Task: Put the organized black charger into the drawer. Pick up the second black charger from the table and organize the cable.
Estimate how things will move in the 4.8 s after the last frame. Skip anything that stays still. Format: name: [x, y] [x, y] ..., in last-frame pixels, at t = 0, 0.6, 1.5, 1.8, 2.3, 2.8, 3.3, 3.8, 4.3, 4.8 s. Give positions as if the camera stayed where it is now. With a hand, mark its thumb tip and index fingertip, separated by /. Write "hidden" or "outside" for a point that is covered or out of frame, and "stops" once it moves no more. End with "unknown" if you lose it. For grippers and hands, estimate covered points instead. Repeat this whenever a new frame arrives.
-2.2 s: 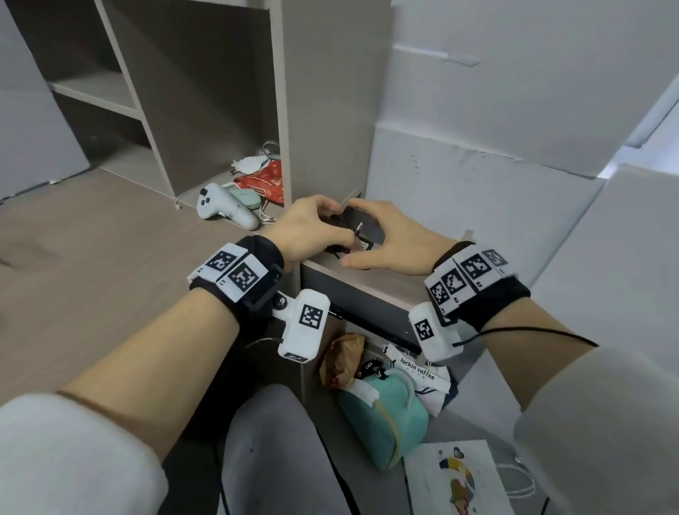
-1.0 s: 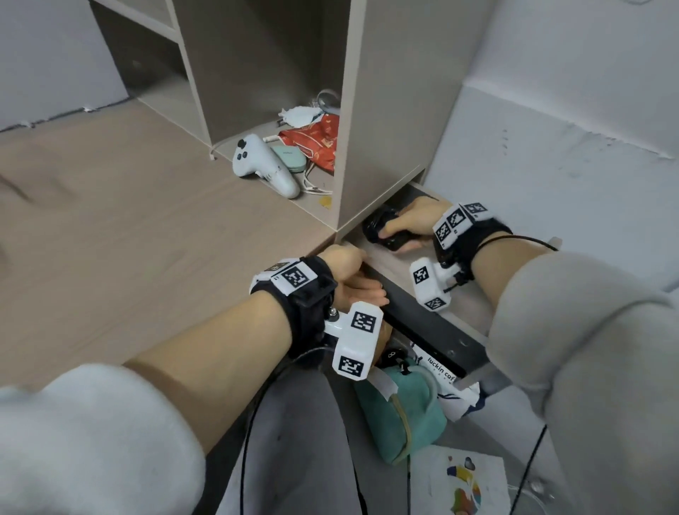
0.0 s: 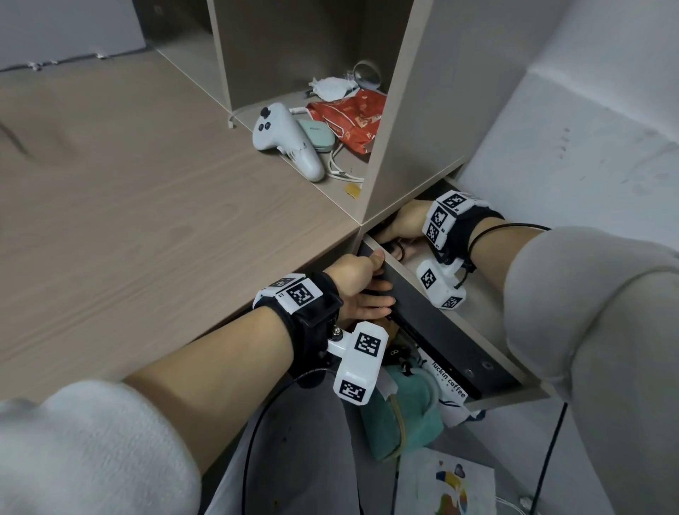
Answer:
left hand: [382, 251]/[388, 275] [392, 257]/[390, 275] outside outside outside outside unknown
right hand: [368, 242]/[381, 243] [389, 235]/[404, 239] outside outside outside outside unknown

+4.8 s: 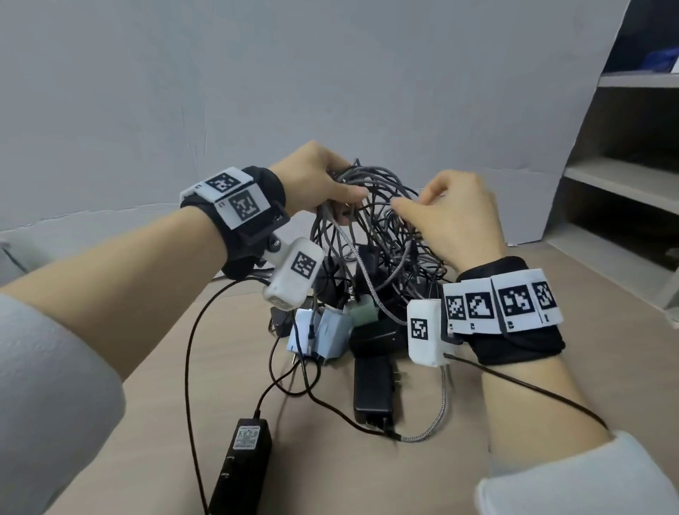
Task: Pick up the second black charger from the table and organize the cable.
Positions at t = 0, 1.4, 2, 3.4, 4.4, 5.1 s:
tangled bunch of cables and chargers: [363, 278] [351, 289] [342, 304] stops
black charger with long thin cable: hidden [416, 260] [423, 242] [420, 269] [415, 257] [411, 258]
left hand: [365, 197]/[357, 200] [326, 211]/[334, 201] [383, 196]/[379, 184] [392, 234]/[394, 222] [387, 242]/[376, 248] [344, 137]/[345, 155]
right hand: [394, 196]/[418, 207] [432, 182]/[422, 187] [431, 155]/[423, 165] [415, 202]/[405, 218] [422, 179]/[406, 193] [403, 178]/[398, 180]

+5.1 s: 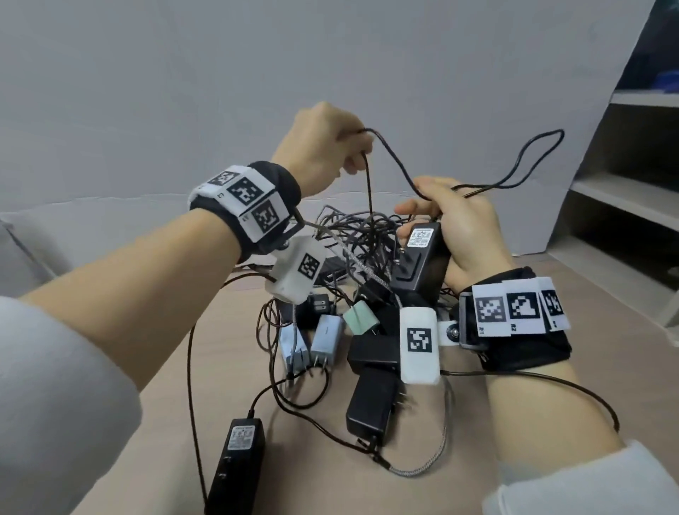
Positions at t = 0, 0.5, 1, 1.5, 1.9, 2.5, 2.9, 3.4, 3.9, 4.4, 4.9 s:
black charger with long thin cable: [420, 262] [410, 273] [417, 269] [417, 270] [422, 260] [452, 244] [434, 255] [412, 272] [426, 248] [414, 213] [362, 164]
left hand: [360, 137]/[360, 156] [393, 133]/[397, 135] [369, 256]/[368, 259] [383, 286]/[343, 288] [396, 281]/[384, 286] [381, 244]/[378, 257] [365, 147]/[370, 169] [397, 169]/[414, 180] [417, 217]/[416, 249] [424, 203]/[415, 211] [369, 149]/[362, 161]
right hand: [418, 182]/[412, 183] [393, 205]/[386, 211] [425, 219]/[419, 212] [416, 218]/[407, 216] [425, 191]/[411, 198] [462, 169]/[449, 176] [440, 173]/[423, 177] [406, 200]/[393, 192] [459, 195]/[447, 188] [452, 195]/[452, 204] [523, 214]/[521, 205]

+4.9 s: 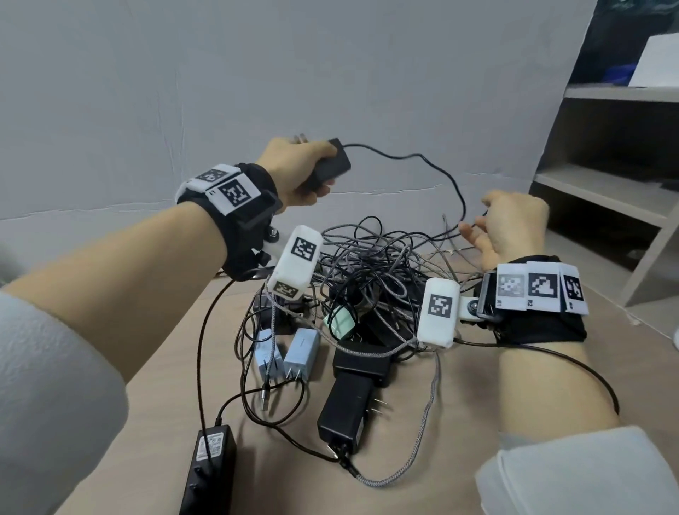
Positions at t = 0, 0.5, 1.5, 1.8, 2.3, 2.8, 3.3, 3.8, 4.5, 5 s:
black charger with long thin cable: [326, 166] [348, 151] [360, 112] [332, 123] [313, 122] [339, 160] [348, 160] [272, 142] [320, 242] [311, 259]
left hand: [331, 151]/[327, 162] [354, 135]/[354, 153] [365, 101]/[382, 106] [333, 109]/[337, 116] [317, 108]/[311, 118] [351, 148]/[340, 153] [362, 153]/[357, 156] [272, 116]/[273, 139] [335, 243]/[326, 224] [300, 240]/[308, 250]
right hand: [483, 207]/[480, 198] [450, 221]/[458, 207] [392, 133]/[374, 152] [389, 201]/[387, 201] [443, 200]/[442, 203] [456, 203]/[488, 201] [390, 172]/[397, 143] [427, 140]/[428, 147] [338, 215]/[336, 224] [358, 212]/[348, 211]

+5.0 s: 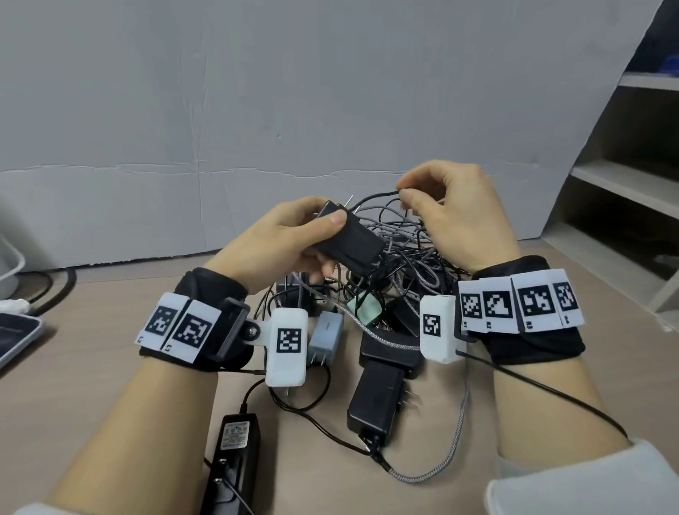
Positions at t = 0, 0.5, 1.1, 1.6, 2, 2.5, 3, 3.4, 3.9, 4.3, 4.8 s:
black charger with long thin cable: [349, 238] [339, 191] [304, 174] [348, 228] [284, 176] [358, 228] [382, 220] [400, 133] [376, 147] [383, 193] [390, 228]
left hand: [343, 216]/[347, 228] [311, 174]/[339, 186] [279, 165]/[305, 182] [335, 206]/[334, 210] [261, 169]/[263, 171] [342, 211]/[347, 202] [369, 194]/[371, 206] [374, 122]/[391, 132] [369, 128]/[358, 135] [385, 177]/[385, 167] [390, 190]/[400, 208]
right hand: [404, 191]/[393, 189] [369, 208]/[353, 211] [351, 231]/[343, 243] [360, 206]/[351, 202] [374, 236]/[366, 235] [387, 177]/[379, 187] [413, 175]/[410, 185] [406, 194]/[396, 176] [383, 244]/[380, 230] [390, 182]/[378, 186] [425, 166]/[436, 177]

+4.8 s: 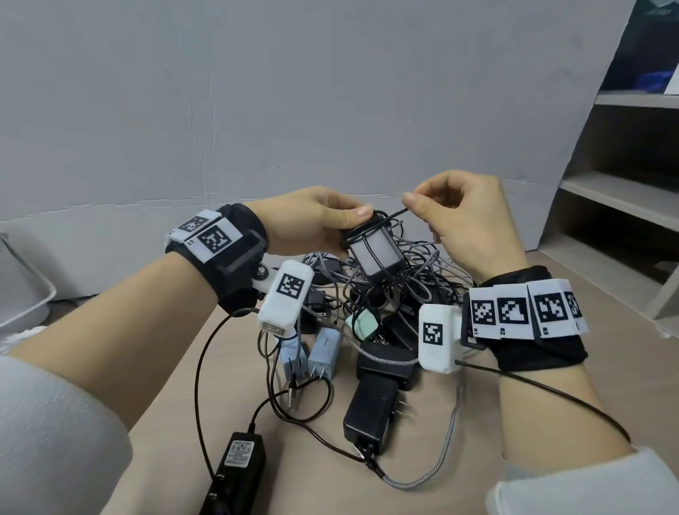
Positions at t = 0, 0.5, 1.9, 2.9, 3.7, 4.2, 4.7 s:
black charger with long thin cable: [375, 248] [376, 173] [366, 233] [378, 188] [376, 221] [381, 214] [381, 216]
left hand: [372, 215]/[384, 230] [354, 160]/[370, 171] [365, 202]/[368, 215] [374, 157]/[375, 181] [375, 182]/[370, 187] [372, 184]/[381, 193] [381, 201]/[360, 206]
right hand: [402, 192]/[413, 201] [417, 216]/[396, 214] [406, 191]/[403, 197] [359, 246]/[349, 230] [393, 185]/[400, 205] [389, 203]/[407, 199] [406, 194]/[414, 195]

